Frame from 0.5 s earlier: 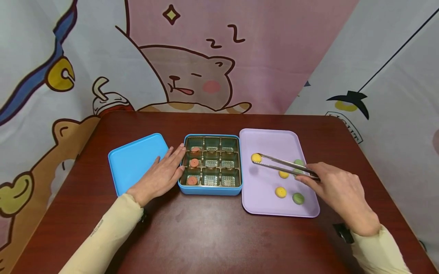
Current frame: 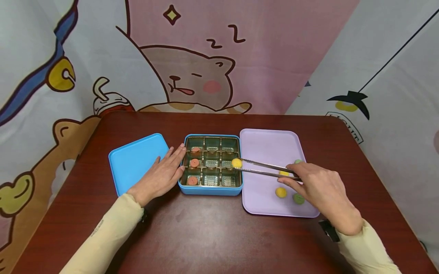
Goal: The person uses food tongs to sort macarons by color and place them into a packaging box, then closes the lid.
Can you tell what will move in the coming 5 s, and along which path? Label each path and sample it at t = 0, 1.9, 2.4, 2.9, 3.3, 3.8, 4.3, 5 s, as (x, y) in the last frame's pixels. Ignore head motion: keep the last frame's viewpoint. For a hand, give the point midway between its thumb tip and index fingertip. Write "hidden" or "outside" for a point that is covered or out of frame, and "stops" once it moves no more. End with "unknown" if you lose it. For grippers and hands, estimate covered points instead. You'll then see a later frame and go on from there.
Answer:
metal food tongs: (269, 170) (247, 177) (272, 173) (298, 177) (310, 180) (315, 183) stops
yellow macaron: (237, 163) (212, 181) stops
right hand: (290, 178) (264, 180) (293, 182) (319, 188) (331, 190) (336, 193) stops

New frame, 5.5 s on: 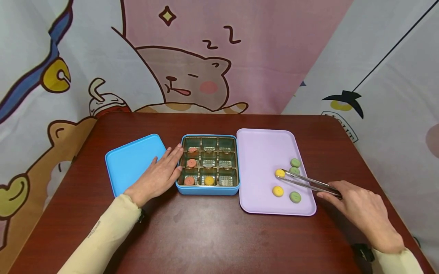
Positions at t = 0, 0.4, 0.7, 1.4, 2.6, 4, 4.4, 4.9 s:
metal food tongs: (310, 183) (305, 180) (298, 175) (284, 170) (247, 161) (236, 158) (238, 158) (261, 166)
yellow macaron: (280, 174) (274, 170) (267, 167) (253, 163) (218, 159) (209, 159) (209, 165) (209, 165)
right hand: (330, 194) (325, 189) (318, 185) (303, 178) (268, 168) (255, 162) (260, 164) (280, 172)

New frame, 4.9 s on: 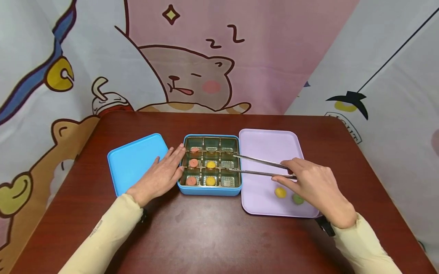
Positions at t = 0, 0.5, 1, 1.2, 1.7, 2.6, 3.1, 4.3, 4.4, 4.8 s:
metal food tongs: (263, 167) (286, 178) (301, 185) (305, 187) (312, 192) (314, 189) (314, 190) (302, 180) (299, 179) (290, 176)
yellow macaron: (280, 193) (280, 193) (280, 193) (280, 193) (280, 193) (280, 183) (280, 183) (269, 175) (267, 174) (259, 169)
right hand: (283, 174) (306, 186) (321, 194) (325, 195) (332, 200) (335, 198) (335, 198) (321, 188) (318, 186) (309, 182)

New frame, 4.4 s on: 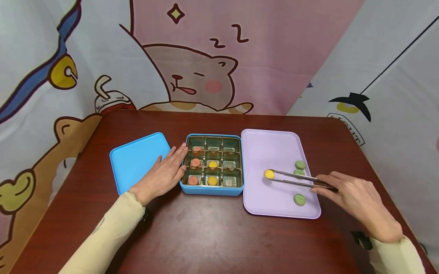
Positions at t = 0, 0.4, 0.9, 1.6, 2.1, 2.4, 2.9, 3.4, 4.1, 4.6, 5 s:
metal food tongs: (301, 180) (293, 176) (283, 169) (271, 162) (264, 159) (259, 156) (253, 153) (246, 150) (242, 148) (241, 147) (244, 147)
yellow macaron: (269, 174) (261, 170) (252, 162) (241, 155) (234, 152) (231, 150) (225, 147) (219, 146) (215, 145) (216, 145) (213, 150)
right hand: (320, 188) (311, 183) (304, 176) (293, 169) (285, 166) (281, 163) (273, 159) (266, 156) (259, 153) (258, 152) (263, 154)

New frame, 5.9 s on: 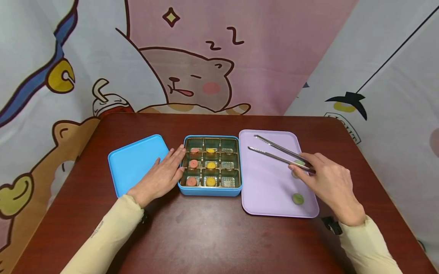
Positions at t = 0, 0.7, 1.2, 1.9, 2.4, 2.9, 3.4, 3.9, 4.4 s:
metal food tongs: (281, 154) (309, 164) (323, 174) (329, 178) (326, 176) (315, 172) (316, 173) (312, 171) (302, 169)
green macaron: (298, 163) (298, 163) (298, 163) (298, 163) (297, 164) (288, 162) (288, 162) (283, 160) (273, 159)
right hand: (301, 164) (328, 176) (342, 185) (350, 189) (345, 185) (336, 182) (336, 183) (331, 182) (321, 179)

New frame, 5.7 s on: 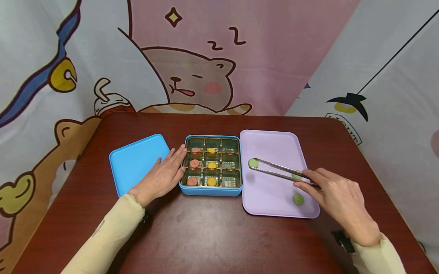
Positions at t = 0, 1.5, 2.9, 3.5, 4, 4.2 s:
metal food tongs: (284, 172) (263, 181) (267, 178) (300, 175) (316, 178) (320, 180)
green macaron: (253, 164) (232, 177) (231, 181) stops
right hand: (304, 181) (282, 186) (286, 182) (320, 185) (336, 189) (340, 191)

